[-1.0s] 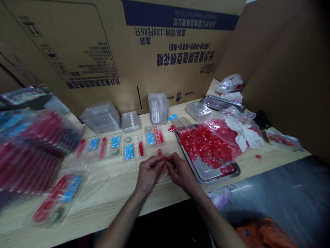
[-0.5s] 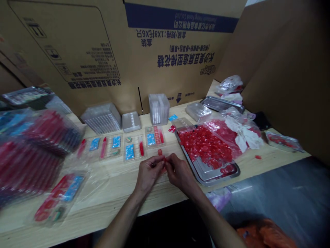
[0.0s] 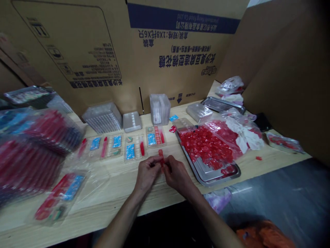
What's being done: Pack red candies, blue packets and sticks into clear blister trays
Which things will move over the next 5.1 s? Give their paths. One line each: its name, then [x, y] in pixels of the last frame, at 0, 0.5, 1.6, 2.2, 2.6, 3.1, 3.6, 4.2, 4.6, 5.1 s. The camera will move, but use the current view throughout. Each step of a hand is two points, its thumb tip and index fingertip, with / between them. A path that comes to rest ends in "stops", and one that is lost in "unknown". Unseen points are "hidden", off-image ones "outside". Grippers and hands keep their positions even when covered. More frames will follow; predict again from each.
clear blister lid: [163, 164] [163, 164] [164, 162] [161, 164] [161, 169] [144, 170] [132, 147] [134, 146] [135, 151] [142, 152]
blister tray with blue packet and red stick: [135, 149] [135, 149] [135, 149] [135, 149] [135, 149] [135, 149] [135, 149] [135, 148] [135, 152] [142, 154]
small bunch of red candies: [162, 161] [164, 165] [164, 164] [162, 164] [161, 170] [146, 170] [133, 148] [134, 143] [136, 147] [144, 151]
left hand: [161, 164]/[164, 157] [162, 164]/[163, 162] [162, 170]/[167, 167] [166, 181]/[172, 180] [168, 196]/[171, 184] [130, 173]/[131, 158] [125, 134]/[126, 130] [133, 162]/[140, 148] [136, 166]/[140, 154] [137, 171]/[137, 157]
right hand: [166, 165]/[163, 165] [168, 166]/[165, 167] [175, 170]/[169, 166] [174, 171]/[168, 170] [174, 170]/[168, 169] [163, 171]/[154, 158] [139, 146]/[139, 138] [146, 154]/[143, 148] [147, 152]/[143, 148] [151, 155]/[147, 143]

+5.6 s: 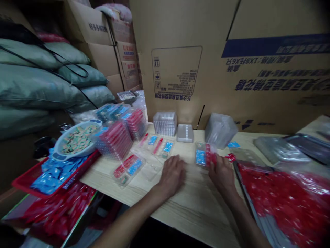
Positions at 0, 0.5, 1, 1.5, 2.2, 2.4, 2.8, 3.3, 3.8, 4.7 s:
clear blister lid: [151, 167] [150, 170] [189, 182] [237, 211] [253, 205] stops
small bunch of red candies: hidden hidden hidden hidden hidden [264, 190] [226, 184] [212, 173] [218, 179] [217, 175]
left hand: [181, 172]/[184, 163] [145, 184]/[154, 176] [171, 157]/[171, 158] [216, 177]/[219, 181] [229, 195]/[231, 188] [241, 188]/[239, 184] [232, 178]/[226, 175] [221, 179]/[220, 174] [223, 181]/[228, 182] [224, 180]/[227, 176]
right hand: [212, 163]/[212, 154] [174, 166]/[167, 155] [216, 185]/[208, 169] [241, 217]/[235, 195] [275, 200]/[270, 188] [268, 195]/[262, 186] [244, 191]/[238, 186] [220, 204]/[213, 197] stops

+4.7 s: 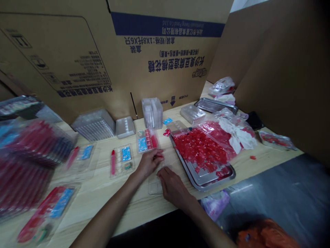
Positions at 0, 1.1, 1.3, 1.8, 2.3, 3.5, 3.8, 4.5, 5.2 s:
small bunch of red candies: [158, 157] [163, 161] [163, 161] [163, 164] [163, 162] [163, 163] [164, 161] [168, 162] [160, 161]
left hand: [163, 158]/[165, 154] [167, 166]/[166, 159] [165, 166]/[164, 157] [164, 165]/[163, 159] [163, 168]/[164, 162] [164, 166]/[167, 163] [165, 165]/[170, 166] [171, 162]/[171, 157] [160, 162]/[160, 159]
right hand: [164, 180]/[157, 178] [167, 169]/[164, 161] [166, 168]/[164, 164] [166, 169]/[164, 163] [164, 169]/[162, 168] [193, 159]/[191, 155] [193, 162]/[190, 159] [172, 164]/[169, 163] [166, 170]/[159, 166]

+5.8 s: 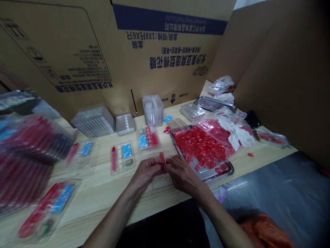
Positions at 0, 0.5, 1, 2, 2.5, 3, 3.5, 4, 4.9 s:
left hand: [165, 167]/[166, 163] [161, 164]/[161, 160] [167, 169]/[171, 171] [169, 154]/[166, 153] [164, 156]/[162, 152] [164, 162]/[166, 154] [165, 159]/[162, 154] [164, 157]/[163, 158] [160, 158]/[159, 160]
right hand: [170, 170]/[163, 172] [180, 165]/[167, 161] [191, 156]/[187, 152] [169, 160]/[167, 160] [169, 157]/[166, 155] [167, 161]/[166, 161] [167, 161]/[166, 158] [165, 160]/[164, 158] [166, 162]/[162, 163]

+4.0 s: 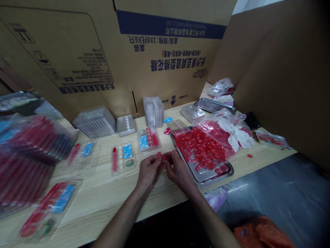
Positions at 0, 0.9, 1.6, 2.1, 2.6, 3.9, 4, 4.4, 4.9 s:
clear blister lid: [163, 172] [163, 172] [163, 172] [163, 172] [163, 172] [139, 196] [116, 188] [104, 159] [114, 162]
small bunch of red candies: [160, 158] [161, 161] [161, 160] [161, 160] [161, 160] [148, 187] [130, 177] [108, 154] [118, 161]
left hand: [164, 158]/[163, 158] [160, 159]/[159, 161] [160, 168]/[159, 164] [165, 173]/[168, 174] [165, 167]/[169, 162] [147, 214]/[152, 203] [121, 193]/[124, 187] [97, 162]/[96, 159] [110, 169]/[114, 166]
right hand: [166, 161]/[164, 159] [167, 163]/[162, 164] [177, 154]/[174, 150] [173, 156]/[173, 156] [168, 161]/[166, 168] [171, 163]/[170, 161] [164, 162]/[164, 160] [124, 153]/[125, 144] [131, 165]/[129, 160]

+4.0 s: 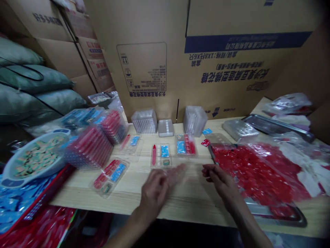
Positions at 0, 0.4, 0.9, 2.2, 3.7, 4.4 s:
clear blister lid: [173, 175] [155, 149] [159, 155] [184, 151] [189, 141] [189, 141]
blister tray with blue packet and red stick: [161, 155] [161, 155] [161, 156] [182, 154] [188, 143] [188, 143]
blister tray with blue packet and red stick: [131, 143] [131, 143] [131, 143] [131, 143] [139, 147] [141, 146]
clear blister lid: hidden hidden [140, 147] [140, 147] [140, 159] [180, 178]
small bunch of red candies: [176, 172] [155, 146] [159, 155] [186, 149] [191, 141] [191, 141]
left hand: [167, 182]/[169, 178] [148, 151]/[145, 148] [153, 160]/[155, 158] [172, 140]/[171, 136] [146, 153]/[138, 148] [188, 192]/[177, 173]
right hand: [207, 170]/[204, 168] [166, 150]/[167, 142] [169, 162]/[167, 157] [190, 146]/[185, 143] [233, 172]/[232, 170] [238, 165]/[237, 165]

